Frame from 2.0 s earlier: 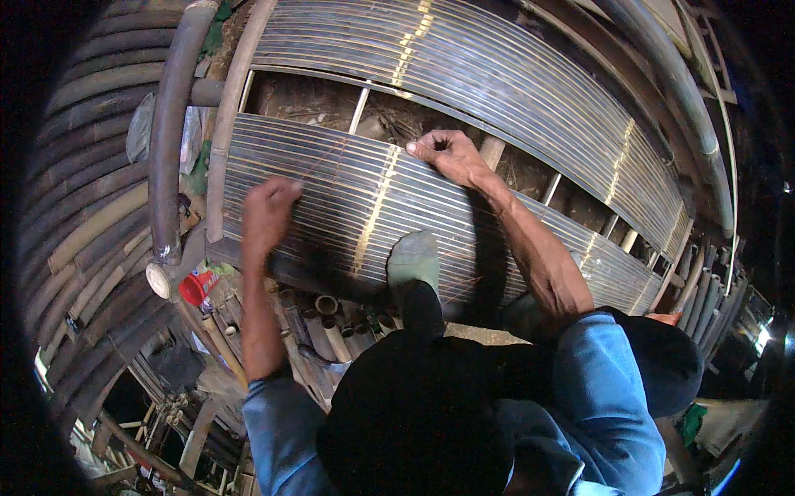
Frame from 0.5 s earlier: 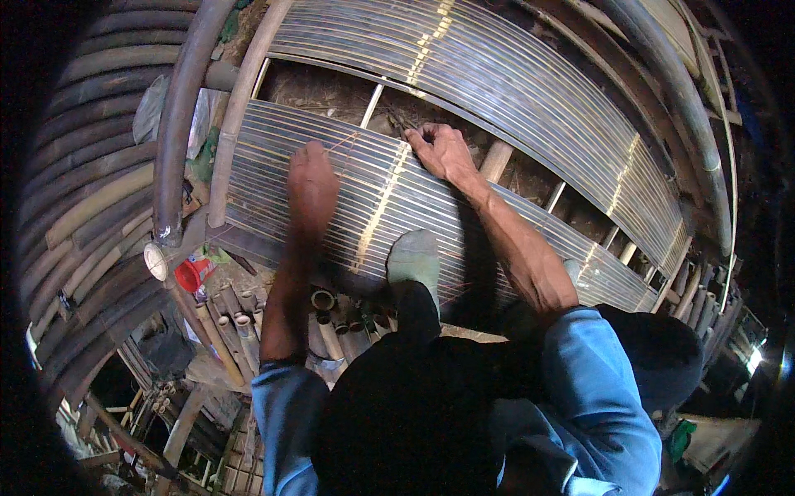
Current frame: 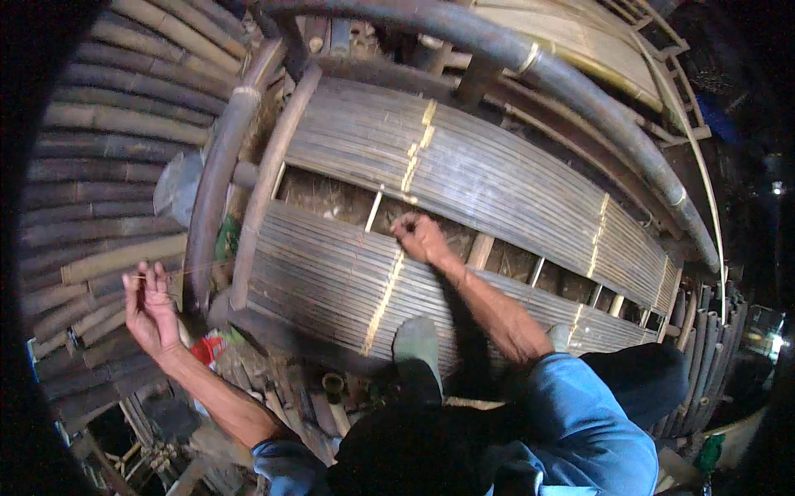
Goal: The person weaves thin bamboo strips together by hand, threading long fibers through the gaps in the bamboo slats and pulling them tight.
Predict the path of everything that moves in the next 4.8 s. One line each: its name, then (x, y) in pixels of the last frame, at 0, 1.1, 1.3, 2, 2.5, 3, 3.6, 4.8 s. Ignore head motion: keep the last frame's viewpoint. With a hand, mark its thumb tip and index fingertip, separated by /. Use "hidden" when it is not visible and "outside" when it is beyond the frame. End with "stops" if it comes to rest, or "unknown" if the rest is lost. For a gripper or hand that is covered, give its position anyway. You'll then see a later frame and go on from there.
thin reddish-brown binding fiber: (205, 267) (367, 233) (364, 241) (353, 260) (361, 250) (361, 253) (328, 279) hidden
left hand: (125, 282)/(133, 268) (345, 231)/(355, 206) (366, 247)/(349, 194) (227, 416)/(230, 423) (262, 368)/(252, 365) (353, 269)/(347, 268) (237, 330)/(260, 348) (516, 299)/(509, 295)
right hand: (393, 226)/(395, 227) (393, 228)/(391, 232) (375, 241)/(372, 240) (398, 226)/(399, 231) (408, 240)/(410, 241) (406, 243)/(417, 251) (403, 243)/(421, 255) (542, 291)/(539, 280)

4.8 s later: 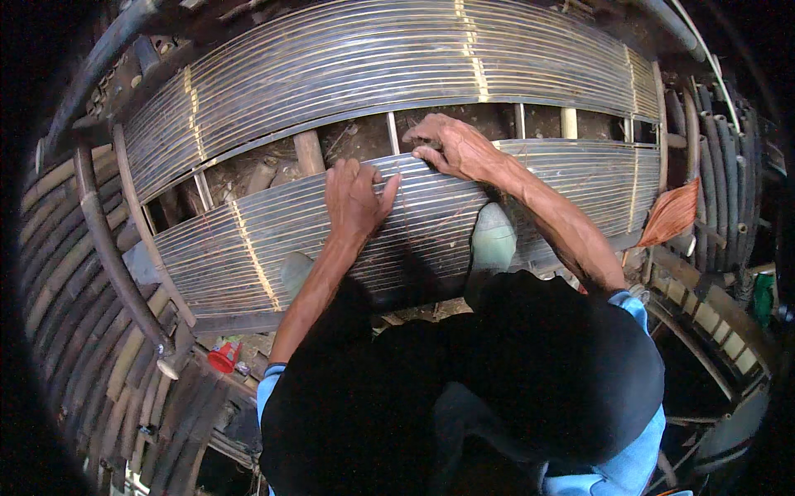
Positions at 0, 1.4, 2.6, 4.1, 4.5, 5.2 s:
thin reddish-brown binding fiber: (405, 205) (399, 184) (367, 157) (374, 178) (373, 186) (358, 213)
left hand: (391, 178)/(373, 180) (278, 156)/(278, 146) (248, 287)/(243, 312) (369, 204)/(355, 202) (344, 209)/(349, 219) (265, 241)/(286, 270)
right hand: (416, 153)/(409, 139) (400, 137)/(389, 123) (458, 93)/(455, 92) (413, 155)/(394, 145) (415, 154)/(394, 151) (417, 151)/(403, 145)

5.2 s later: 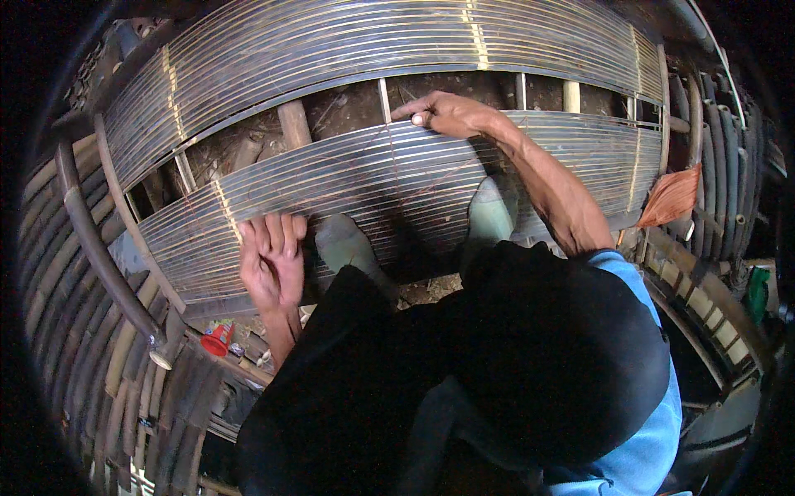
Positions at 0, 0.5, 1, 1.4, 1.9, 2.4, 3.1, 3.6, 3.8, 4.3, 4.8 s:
thin reddish-brown binding fiber: (348, 186) (358, 222) (386, 201) (362, 225) hidden hidden hidden (411, 165) stops
thin reddish-brown binding fiber: hidden (525, 168) (524, 158) (523, 149) (521, 137) (511, 122) (532, 115) (528, 155) (518, 155) (558, 161) (600, 153)
left hand: (248, 220)/(271, 249) (275, 249)/(303, 279) (322, 218)/(306, 210) (336, 248)/(329, 251) (499, 146)/(492, 136) (480, 95)/(472, 97) (450, 116)/(441, 106) (81, 292)/(68, 294) (125, 254)/(115, 234) (470, 174)/(465, 184) (512, 276)/(489, 287)
right hand: (412, 121)/(397, 114) (365, 217)/(381, 200) (469, 140)/(459, 126) (471, 167)/(465, 155) (551, 149)/(560, 131) (531, 99)/(518, 87) (559, 171)/(551, 168) (505, 220)/(493, 230) (450, 270)/(437, 274) (482, 226)/(469, 216) (489, 217)/(516, 213)

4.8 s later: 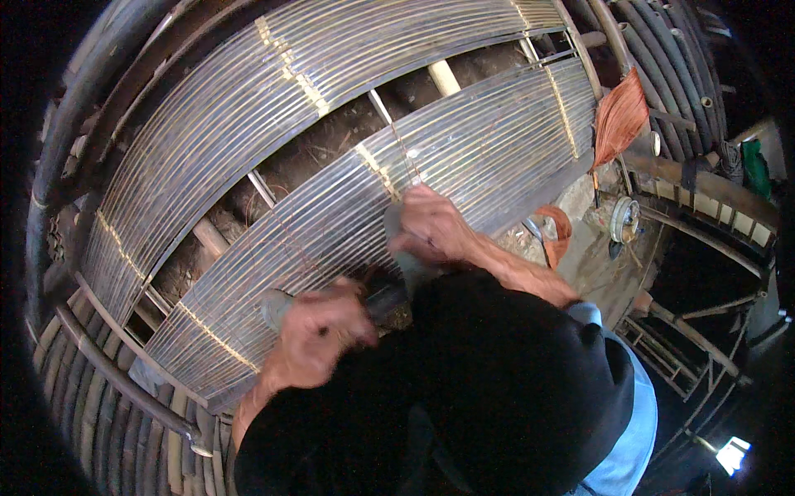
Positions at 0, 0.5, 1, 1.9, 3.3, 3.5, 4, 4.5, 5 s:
thin reddish-brown binding fiber: (407, 161) (352, 128) (352, 128) hidden hidden hidden hidden hidden hidden
thin reddish-brown binding fiber: hidden hidden hidden (412, 171) (486, 59) (505, 65) (512, 70) (541, 63) (512, 67)
left hand: (377, 328)/(372, 339) (149, 302)/(155, 296) (120, 164)/(115, 148) (441, 106)/(449, 122) (483, 60)/(484, 45) (505, 65)/(503, 57) (512, 63)/(509, 64) (504, 66)/(498, 67) (495, 68)/(498, 69)
right hand: (389, 254)/(417, 236) (491, 129)/(508, 127) (499, 129)/(507, 142) (417, 202)/(424, 208) (527, 61)/(516, 54) (521, 68)/(504, 57) (523, 71)/(516, 71) (574, 61)/(569, 61) (529, 60)/(529, 61)

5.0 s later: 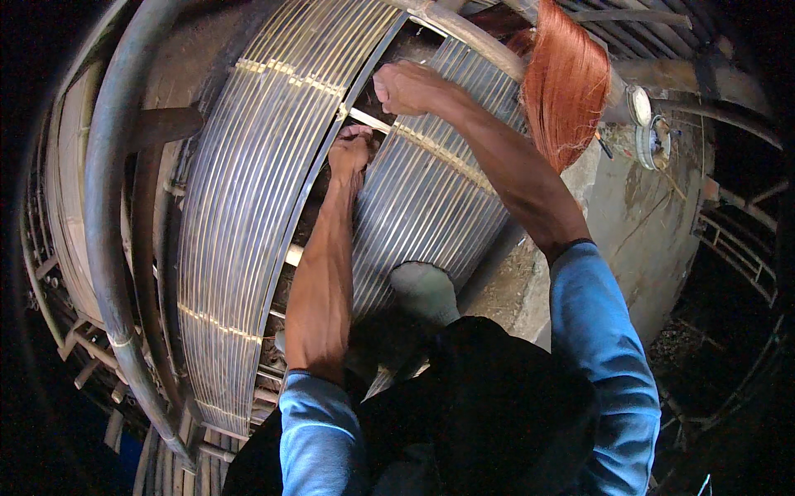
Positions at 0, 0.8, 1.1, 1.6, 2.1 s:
thin reddish-brown binding fiber: (375, 122) (363, 124) (367, 125) (354, 123) (359, 127)
left hand: (362, 135)/(366, 132) (360, 130)/(358, 132) (361, 132)/(366, 128) (343, 125)/(336, 116) (352, 135)/(358, 133)
right hand: (383, 103)/(387, 98) (382, 112)/(384, 107) (382, 106)/(380, 101) (364, 112)/(375, 111) (364, 108)/(372, 100)

